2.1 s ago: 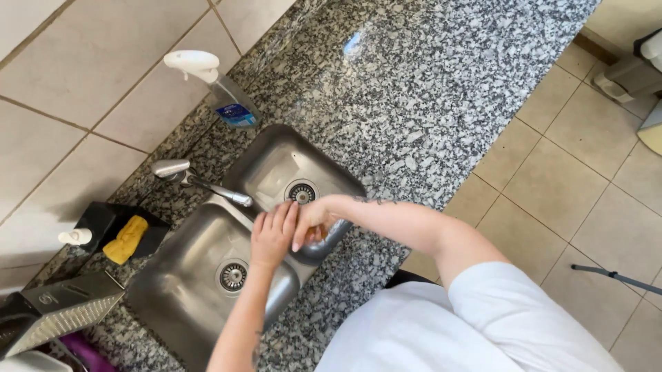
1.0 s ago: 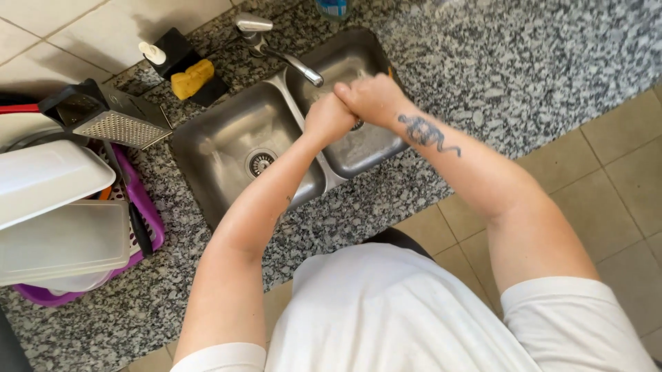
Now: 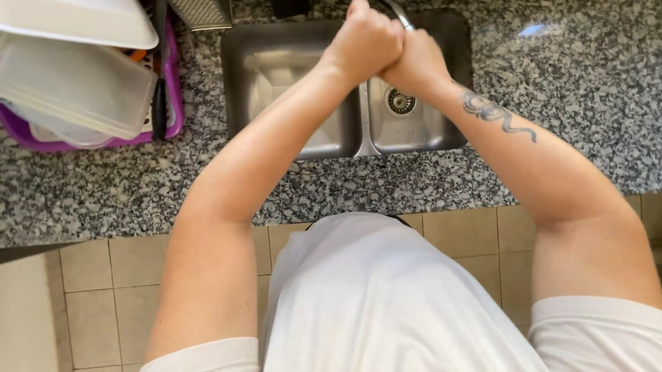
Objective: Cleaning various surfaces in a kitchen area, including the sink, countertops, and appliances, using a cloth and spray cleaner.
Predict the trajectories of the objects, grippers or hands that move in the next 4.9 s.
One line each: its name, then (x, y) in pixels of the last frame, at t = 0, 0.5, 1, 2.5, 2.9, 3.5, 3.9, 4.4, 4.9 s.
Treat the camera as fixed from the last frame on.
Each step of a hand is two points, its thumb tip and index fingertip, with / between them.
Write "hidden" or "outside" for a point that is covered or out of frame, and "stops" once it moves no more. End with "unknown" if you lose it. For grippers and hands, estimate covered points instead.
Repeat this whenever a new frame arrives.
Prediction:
orange cleaning cloth: hidden hidden hidden (312, 136) (291, 91) (458, 115) (457, 134) (411, 115) (372, 109)
left hand: (384, 31)/(382, 38) (338, 12)/(347, 17) (343, 24)/(349, 28) (309, 141)/(272, 75) (261, 80)/(265, 67) (398, 71)/(396, 69) (577, 89)/(568, 89) (255, 50)/(345, 54) (273, 75)/(255, 64)
right hand: (381, 66)/(393, 68) (365, 41)/(369, 39) (371, 44)/(370, 41) (303, 84)/(317, 84) (324, 55)/(336, 35) (491, 56)/(494, 46) (588, 122)/(598, 121) (579, 140)/(539, 97) (487, 98)/(525, 97)

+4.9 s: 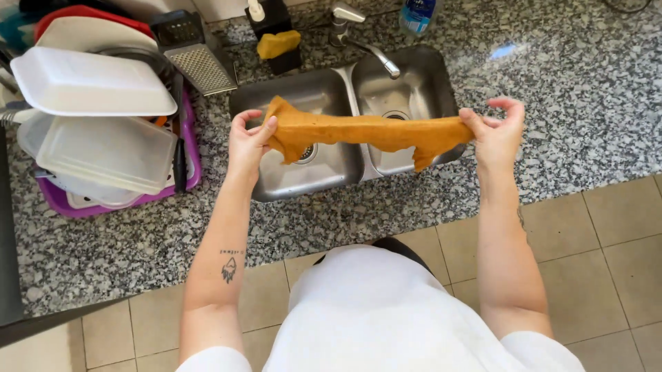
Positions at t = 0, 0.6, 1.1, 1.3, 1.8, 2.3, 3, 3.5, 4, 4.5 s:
orange cleaning cloth: (364, 132) (347, 155) (327, 128) (340, 180) (301, 209) (292, 226) (504, 94) (648, 55) (505, 50) outside
left hand: (276, 117)/(260, 112) (212, 167)/(223, 160) (304, 153)/(307, 144) (342, 202)/(316, 157) (272, 237)/(273, 234) (275, 293)/(279, 283) (382, 206)/(385, 205) (433, 195)/(433, 195) (462, 170)/(463, 170) (479, 161)/(479, 163)
right hand: (461, 107)/(494, 101) (496, 156)/(484, 154) (363, 146)/(365, 132) (348, 180)/(345, 163) (339, 250)/(316, 234) (270, 263)/(252, 240) (473, 105)/(464, 86) (640, 43)/(644, 33) (490, 52)/(486, 29) outside

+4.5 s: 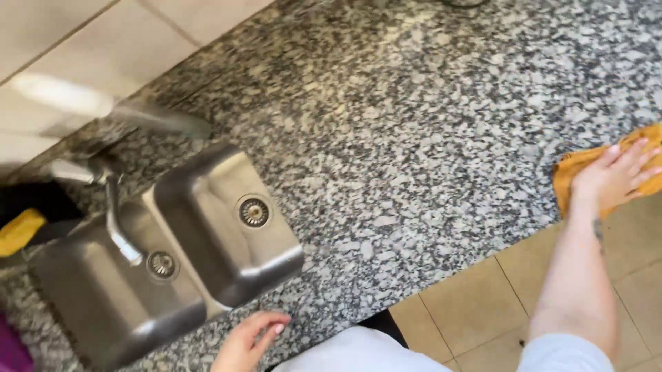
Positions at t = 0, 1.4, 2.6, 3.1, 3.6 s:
orange cleaning cloth: (612, 170) (645, 4) (347, 329) (425, 337) (339, 216)
left hand: (279, 329)/(289, 321) (467, 257)/(468, 250) outside outside outside
right hand: (617, 149)/(645, 141) (608, 6)/outside (348, 343)/(313, 369) (409, 370)/(387, 332) (299, 234)/(303, 188)

